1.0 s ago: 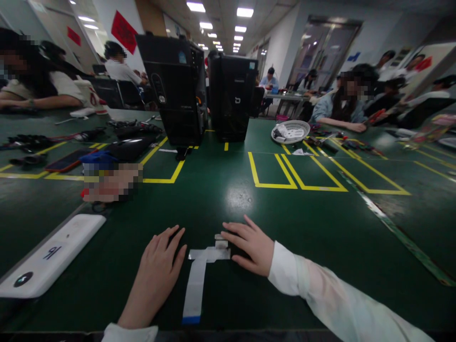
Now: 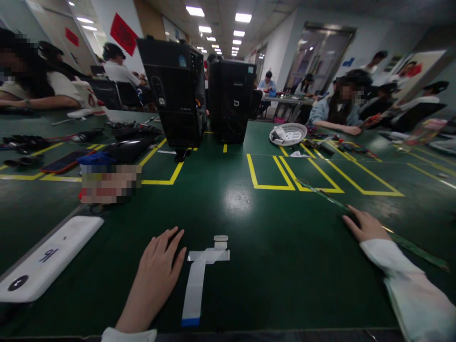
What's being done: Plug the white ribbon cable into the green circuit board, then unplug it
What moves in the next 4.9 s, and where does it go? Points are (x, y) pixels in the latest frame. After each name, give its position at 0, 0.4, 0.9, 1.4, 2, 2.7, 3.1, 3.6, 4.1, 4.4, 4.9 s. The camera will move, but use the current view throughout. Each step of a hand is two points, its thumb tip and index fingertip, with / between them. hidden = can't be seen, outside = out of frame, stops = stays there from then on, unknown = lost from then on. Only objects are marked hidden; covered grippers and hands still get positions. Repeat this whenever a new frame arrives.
white ribbon cable: (199, 269) (199, 269) (199, 269) (199, 269) (199, 269) (199, 269) (199, 269) (199, 269) (214, 253) (216, 250) (217, 249)
long green circuit board: (354, 213) (351, 217) (350, 217) (320, 213) (250, 212) (213, 209) (213, 208) (207, 219) stops
left hand: (184, 249)/(182, 231) (185, 250)/(182, 231) (184, 249)/(181, 231) (184, 250)/(181, 231) (185, 250)/(182, 231) (185, 250)/(182, 231) (185, 250)/(182, 231) (194, 254)/(197, 237) (231, 260)/(232, 240) (236, 258)/(238, 238) (239, 257)/(238, 236)
right hand: (346, 216)/(349, 208) (402, 237)/(425, 240) (404, 232)/(414, 234) (375, 224)/(373, 221) (306, 224)/(303, 212) (263, 226)/(259, 214) (248, 231)/(243, 216) (247, 242)/(240, 224) stops

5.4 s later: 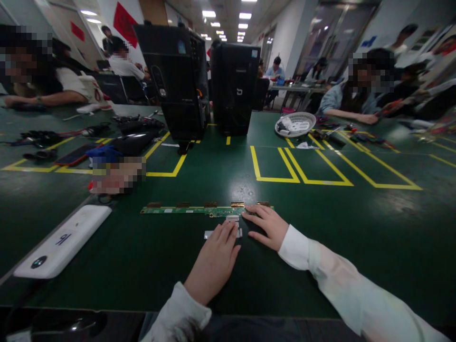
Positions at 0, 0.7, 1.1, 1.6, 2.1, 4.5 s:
white ribbon cable: (218, 238) (219, 238) (216, 245) (216, 245) (248, 248) (356, 208)
long green circuit board: (208, 210) (209, 210) (209, 209) (210, 210) (237, 212) (377, 201)
left hand: (238, 245)/(240, 228) (239, 243)/(240, 226) (213, 240)/(215, 220) (173, 247)/(173, 229) (177, 240)/(176, 223) (179, 241)/(176, 222)
right hand: (249, 233)/(242, 215) (249, 234)/(241, 215) (250, 232)/(243, 214) (240, 242)/(228, 228) (268, 247)/(257, 230) (369, 217)/(376, 214)

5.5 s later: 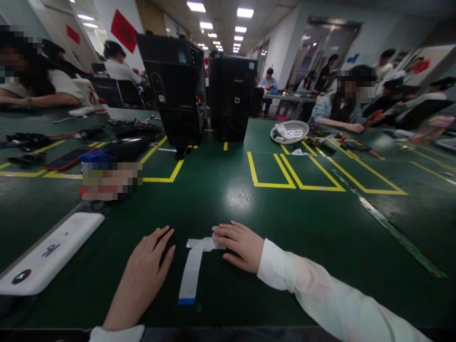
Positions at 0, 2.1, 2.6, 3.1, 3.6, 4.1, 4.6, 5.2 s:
long green circuit board: (370, 208) (354, 209) (349, 210) (302, 204) (241, 201) (218, 199) (214, 201) (210, 208)
left hand: (175, 248)/(173, 230) (175, 248)/(173, 230) (174, 248)/(173, 230) (174, 248)/(173, 230) (174, 249)/(173, 230) (174, 249)/(172, 230) (174, 248)/(173, 230) (221, 256)/(227, 235)
right hand: (224, 258)/(213, 240) (397, 225)/(411, 228) (394, 222)/(404, 220) (351, 217)/(350, 210) (296, 215)/(290, 201) (265, 216)/(259, 204) (246, 221)/(243, 207) (243, 230)/(239, 213)

